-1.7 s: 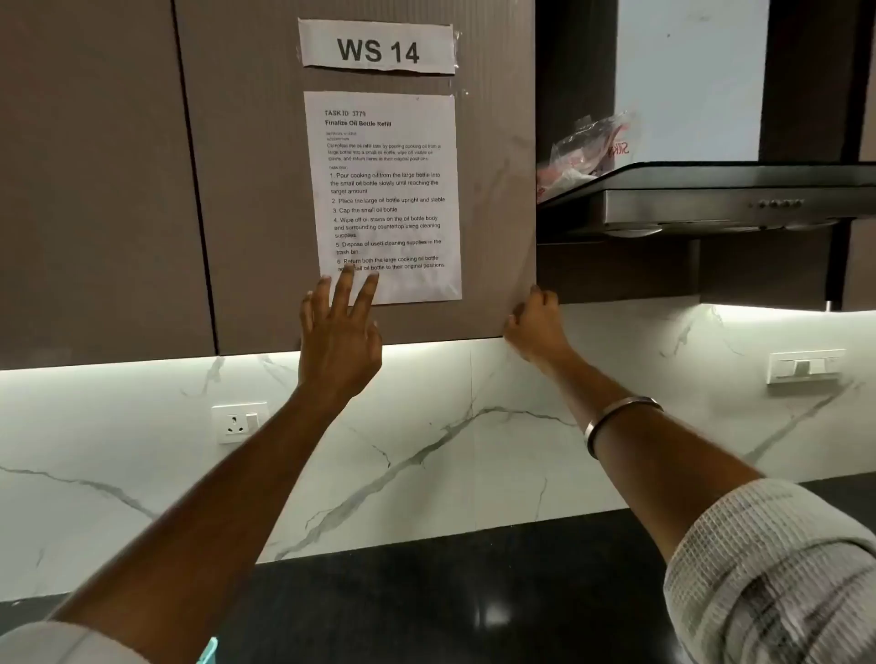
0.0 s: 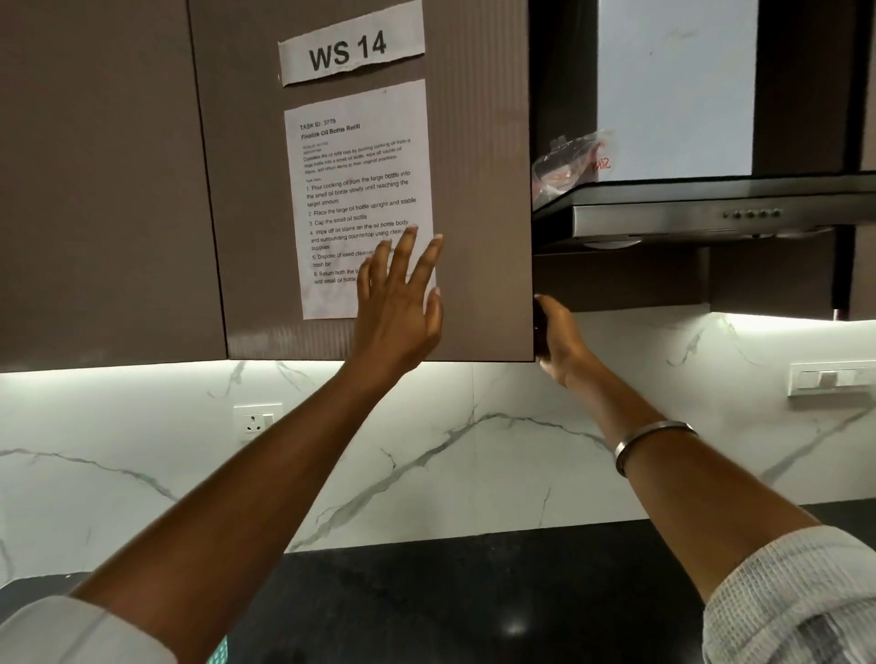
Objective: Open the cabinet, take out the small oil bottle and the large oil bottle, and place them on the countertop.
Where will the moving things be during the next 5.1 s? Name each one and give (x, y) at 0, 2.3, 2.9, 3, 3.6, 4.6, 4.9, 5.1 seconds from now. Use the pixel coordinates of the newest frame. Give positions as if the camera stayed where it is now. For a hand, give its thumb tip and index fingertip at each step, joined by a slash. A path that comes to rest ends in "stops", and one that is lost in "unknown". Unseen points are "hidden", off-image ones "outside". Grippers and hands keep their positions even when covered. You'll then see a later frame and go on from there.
brown cabinet door: (370, 175) (125, 226) stops
black spout cap: hidden (421, 265) (421, 265) (421, 265) (420, 265) (421, 241) (428, 245) (429, 252)
left hand: (437, 290)/(431, 237) (387, 262)/(378, 217) (394, 281)/(384, 256) (395, 274)/(383, 259) (395, 277)/(397, 286) (403, 274)/(418, 292) (409, 284)/(427, 302) (416, 294)/(435, 310)
right hand: (534, 298)/(512, 313) (368, 327)/(364, 313) (421, 292)/(433, 274) (413, 290)/(434, 273) (401, 289)/(426, 288) (400, 273)/(425, 264) (405, 280)/(433, 267) (406, 289)/(434, 272)

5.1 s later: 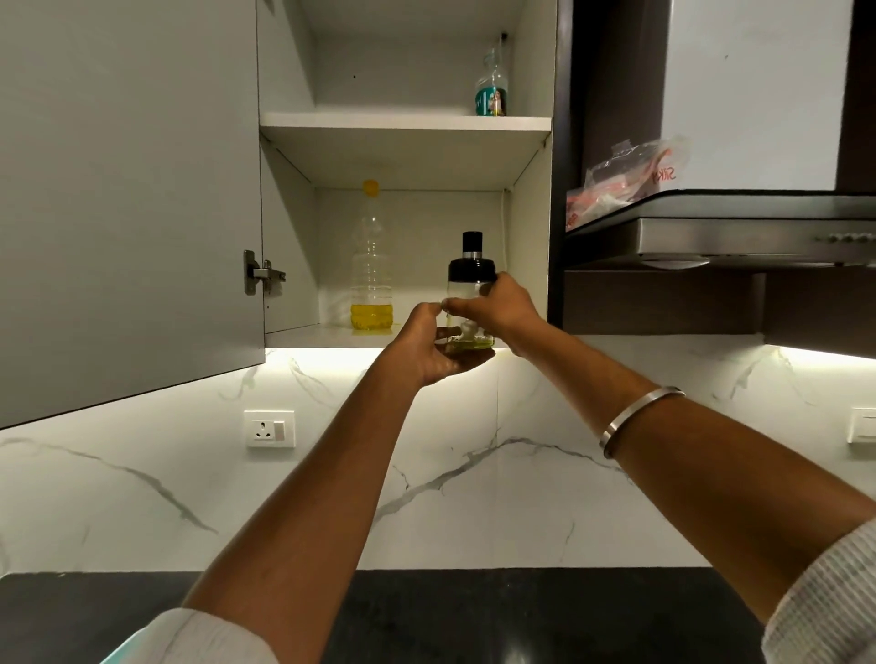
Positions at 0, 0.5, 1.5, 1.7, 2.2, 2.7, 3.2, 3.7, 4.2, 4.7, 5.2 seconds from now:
small glass oil bottle: (471, 312) (462, 388) (444, 606) (440, 648) outside outside outside stops
black spout cap: (472, 261) (464, 336) (443, 559) (440, 600) outside outside stops
left hand: (454, 307)/(473, 327) (444, 392)/(460, 397) (427, 614)/(438, 606) (419, 658)/(431, 645) outside outside (424, 621)/(420, 590) (396, 429)/(392, 409) (352, 311)/(354, 293) (361, 299)/(343, 295) (378, 307)/(374, 309)
right hand: (443, 301)/(474, 283) (433, 376)/(470, 350) (416, 605)/(451, 571) (416, 647)/(445, 609) outside outside (452, 566)/(476, 538) (411, 410)/(429, 385) (363, 286)/(381, 270) (353, 265)/(386, 252) (351, 277)/(389, 264)

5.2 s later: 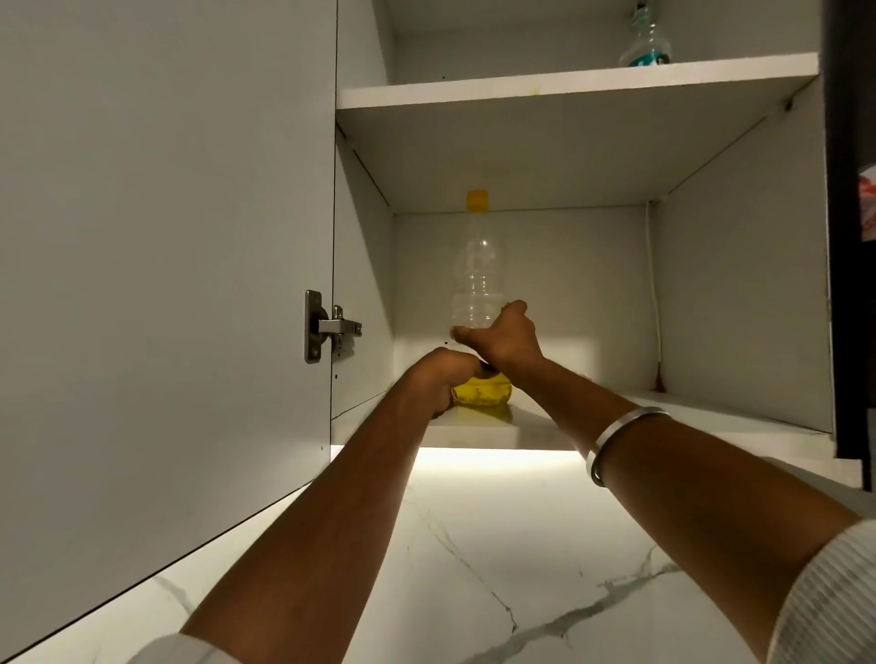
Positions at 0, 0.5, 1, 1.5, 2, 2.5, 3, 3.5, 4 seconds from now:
large plastic oil bottle: (480, 304) (530, 260) (649, 253) (682, 440) outside outside outside outside outside
yellow bottle cap: (478, 199) (533, 116) (649, 6) (677, 112) (540, 494) outside outside outside outside
left hand: (491, 371)/(481, 373) (531, 356)/(541, 362) (668, 431)/(665, 434) outside outside outside outside outside outside
right hand: (450, 327)/(501, 307) (490, 296)/(546, 270) (579, 321)/(649, 275) (608, 564)/(691, 454) outside outside outside outside outside

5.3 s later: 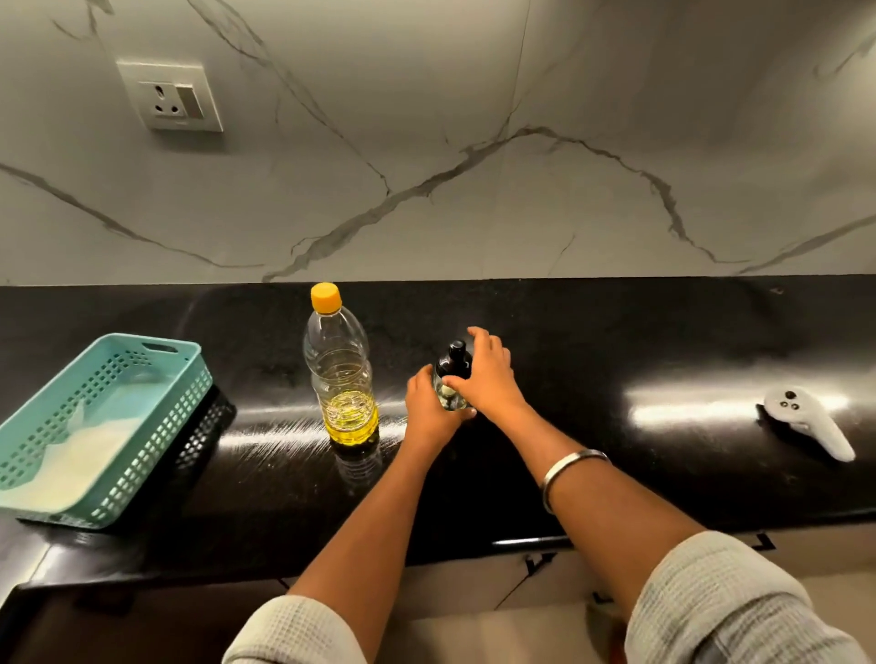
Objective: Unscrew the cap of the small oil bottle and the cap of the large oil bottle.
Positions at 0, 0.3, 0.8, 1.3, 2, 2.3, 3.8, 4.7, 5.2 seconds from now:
left hand: (478, 414)/(434, 372) (480, 399)/(449, 364) (471, 397)/(451, 367) (473, 394)/(452, 363) (476, 398)/(457, 371) (476, 398)/(456, 366) (467, 409)/(428, 361) (326, 418)/(314, 419) (367, 365)/(324, 352)
right hand: (446, 378)/(470, 330) (441, 379)/(446, 346) (461, 384)/(433, 362) (447, 387)/(432, 358) (470, 386)/(439, 365) (452, 387)/(439, 358) (481, 376)/(488, 354) (303, 305)/(312, 289) (307, 300)/(326, 287)

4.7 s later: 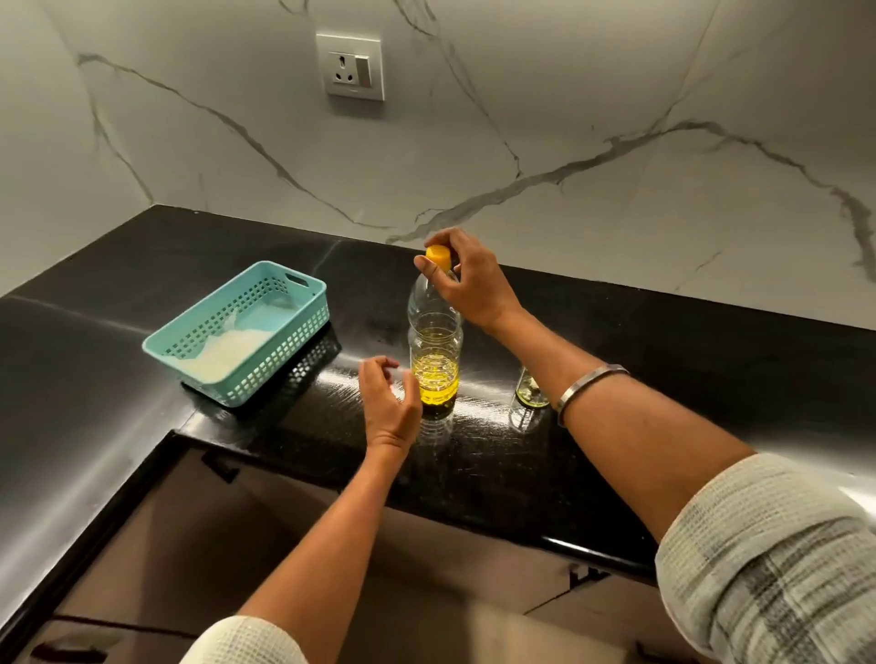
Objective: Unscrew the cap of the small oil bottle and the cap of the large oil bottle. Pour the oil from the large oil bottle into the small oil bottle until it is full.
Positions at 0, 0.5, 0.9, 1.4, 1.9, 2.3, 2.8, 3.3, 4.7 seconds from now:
yellow bottle cap: (438, 255) (440, 253) (439, 251) (438, 249) (439, 248) (450, 217) (465, 361) (466, 371) (477, 367)
left hand: (414, 370)/(403, 368) (460, 333)/(426, 312) (457, 333)/(426, 310) (456, 336)/(426, 310) (455, 337)/(428, 310) (454, 339)/(427, 311) (445, 341)/(422, 310) (443, 343)/(424, 309) (475, 354)/(469, 315)
right hand: (418, 262)/(428, 250) (422, 258)/(441, 251) (432, 251)/(425, 232) (431, 254)/(429, 227) (425, 253)/(417, 227) (453, 228)/(455, 211) (465, 364)/(471, 359) (469, 371)/(477, 362) (518, 386)/(549, 362)

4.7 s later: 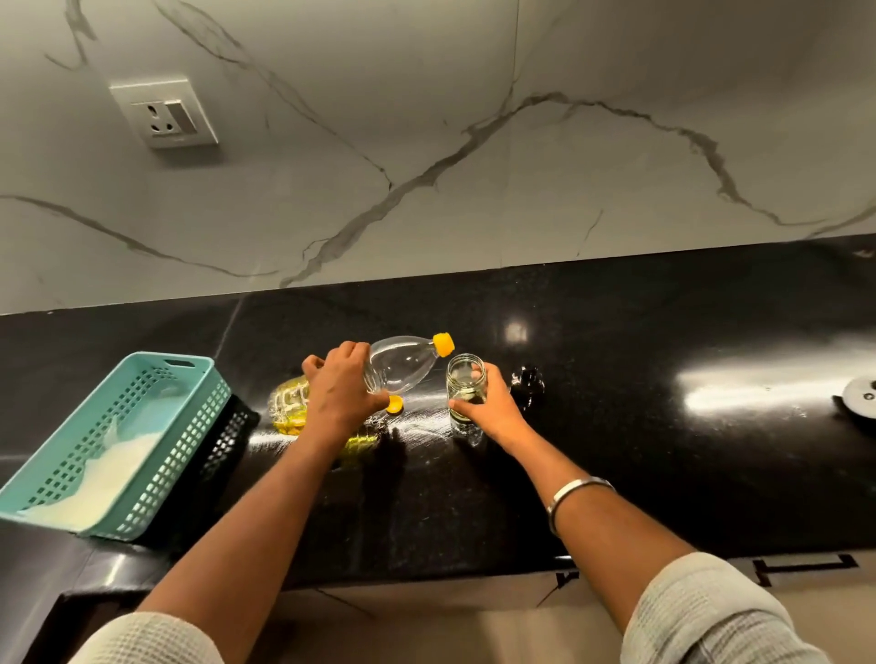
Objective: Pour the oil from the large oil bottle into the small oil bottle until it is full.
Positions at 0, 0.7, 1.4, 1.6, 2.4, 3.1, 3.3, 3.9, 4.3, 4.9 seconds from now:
large plastic oil bottle: (356, 379) (347, 372) (348, 349) (351, 345) (349, 339) (350, 336) (351, 335) (353, 332) stops
left hand: (390, 391)/(373, 351) (365, 398)/(371, 358) (347, 383)/(376, 338) (343, 378)/(379, 337) (345, 376)/(381, 335) (349, 372)/(386, 331) (349, 373)/(386, 330) (354, 373)/(390, 333) (356, 367)/(391, 328) (359, 362)/(391, 327)

